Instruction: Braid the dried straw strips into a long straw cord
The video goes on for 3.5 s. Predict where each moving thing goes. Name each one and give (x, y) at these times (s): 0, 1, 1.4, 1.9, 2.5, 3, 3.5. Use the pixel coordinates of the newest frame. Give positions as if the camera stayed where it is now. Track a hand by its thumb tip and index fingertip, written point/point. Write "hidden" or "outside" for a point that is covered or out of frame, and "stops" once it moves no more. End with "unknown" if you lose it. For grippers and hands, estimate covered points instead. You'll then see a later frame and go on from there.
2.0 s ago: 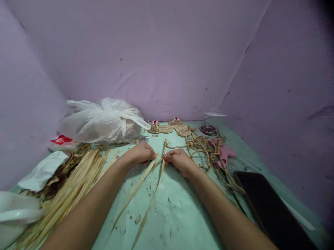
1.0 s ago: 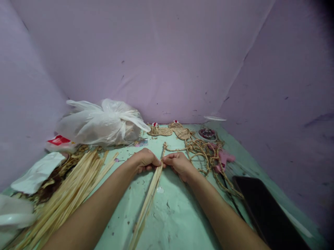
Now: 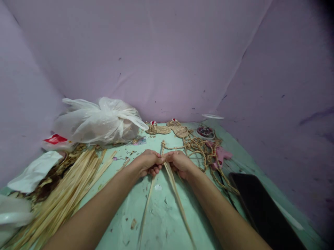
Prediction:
left hand: (167, 162)/(163, 161) (162, 163)/(158, 163) (159, 164)/(158, 164) (160, 163)/(156, 161) (160, 162)/(158, 163) (153, 163)/(153, 166) (157, 158)/(157, 160)
right hand: (164, 162)/(162, 162) (163, 162)/(164, 164) (165, 161)/(164, 164) (161, 167)/(160, 168) (162, 158)/(161, 164) (161, 160)/(160, 166) (161, 160)/(161, 163)

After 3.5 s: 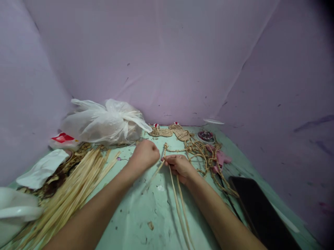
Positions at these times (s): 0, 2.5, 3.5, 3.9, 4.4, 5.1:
left hand: (161, 159)/(160, 160) (161, 155)/(158, 160) (161, 167)/(162, 167) (161, 168)/(160, 169) (157, 171)/(156, 173) (168, 164)/(165, 169)
right hand: (165, 161)/(165, 163) (163, 164)/(163, 164) (162, 176)/(160, 177) (169, 157)/(168, 162) (165, 167)/(166, 170) (164, 168)/(165, 169)

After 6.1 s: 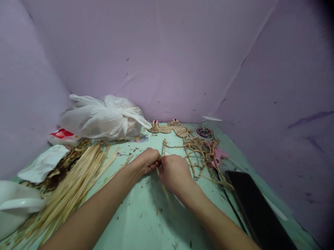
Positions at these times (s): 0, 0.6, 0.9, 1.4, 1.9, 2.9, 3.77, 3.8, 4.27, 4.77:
dried straw strip: hidden hidden hidden (103, 171) (134, 192) (147, 197) (151, 199) (152, 199) hidden hidden
left hand: (160, 163)/(159, 163) (160, 165)/(160, 166) (158, 167)/(158, 168) (124, 156)/(120, 157) (147, 165)/(147, 168) (159, 167)/(152, 170) (157, 165)/(155, 165) (157, 165)/(154, 166) (161, 166)/(159, 170) (164, 163)/(164, 163)
right hand: (162, 168)/(162, 168) (162, 163)/(162, 165) (162, 162)/(162, 163) (161, 163)/(163, 166) (162, 163)/(161, 165) (161, 161)/(161, 165) (161, 162)/(161, 165) (161, 162)/(161, 165) (162, 161)/(160, 163) (165, 162)/(164, 162)

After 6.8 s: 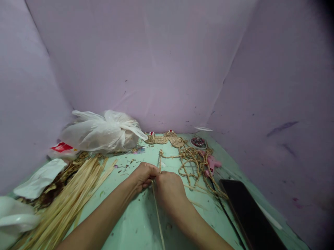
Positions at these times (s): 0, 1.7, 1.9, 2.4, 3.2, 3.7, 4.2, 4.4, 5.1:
braided straw cord: (159, 167) (159, 166) (157, 167) (159, 169) (158, 169) (158, 174) (158, 167) (158, 168) (158, 173)
left hand: (159, 175)/(157, 176) (160, 172)/(157, 176) (161, 171)/(160, 177) (156, 180)/(155, 183) (159, 177)/(158, 179) (154, 181)/(153, 187) unknown
right hand: (159, 184)/(156, 185) (158, 174)/(159, 175) (158, 174)/(160, 178) (165, 180)/(162, 182) (165, 168)/(164, 174) (159, 178)/(159, 182) (157, 177)/(158, 179) (155, 176)/(159, 181) (161, 178)/(160, 181)

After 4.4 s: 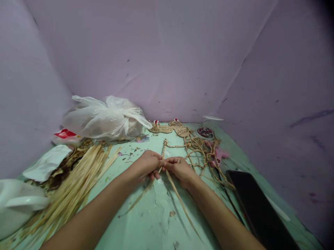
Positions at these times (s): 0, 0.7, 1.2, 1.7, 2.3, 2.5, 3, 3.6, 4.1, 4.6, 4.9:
left hand: (163, 163)/(163, 166) (161, 168)/(161, 171) (165, 166)/(166, 169) (165, 165)/(161, 169) (166, 165)/(159, 167) (166, 165)/(160, 167) (164, 166)/(159, 167) (160, 170)/(161, 171) (164, 169)/(159, 171) (165, 169)/(163, 173) (158, 170)/(158, 175)
right hand: (160, 165)/(164, 170) (165, 166)/(164, 169) (167, 165)/(169, 168) (166, 167)/(168, 167) (166, 166)/(167, 167) (165, 167)/(166, 167) (163, 167)/(165, 168) (163, 176)/(161, 177) (169, 160)/(171, 167) (164, 170)/(166, 172) (165, 169)/(167, 172)

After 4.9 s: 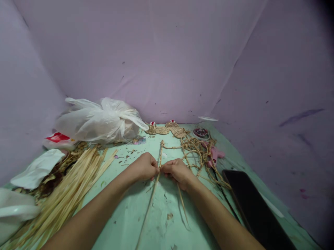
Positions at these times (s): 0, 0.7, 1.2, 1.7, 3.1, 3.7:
left hand: (155, 173)/(155, 177) (158, 165)/(160, 168) (160, 174)/(159, 176) (160, 176)/(157, 174) (167, 190)/(168, 187) (162, 176)/(159, 180)
right hand: (162, 171)/(165, 174) (162, 172)/(164, 174) (168, 175)/(164, 178) (160, 191)/(157, 188) (164, 176)/(166, 177) (162, 177)/(162, 180)

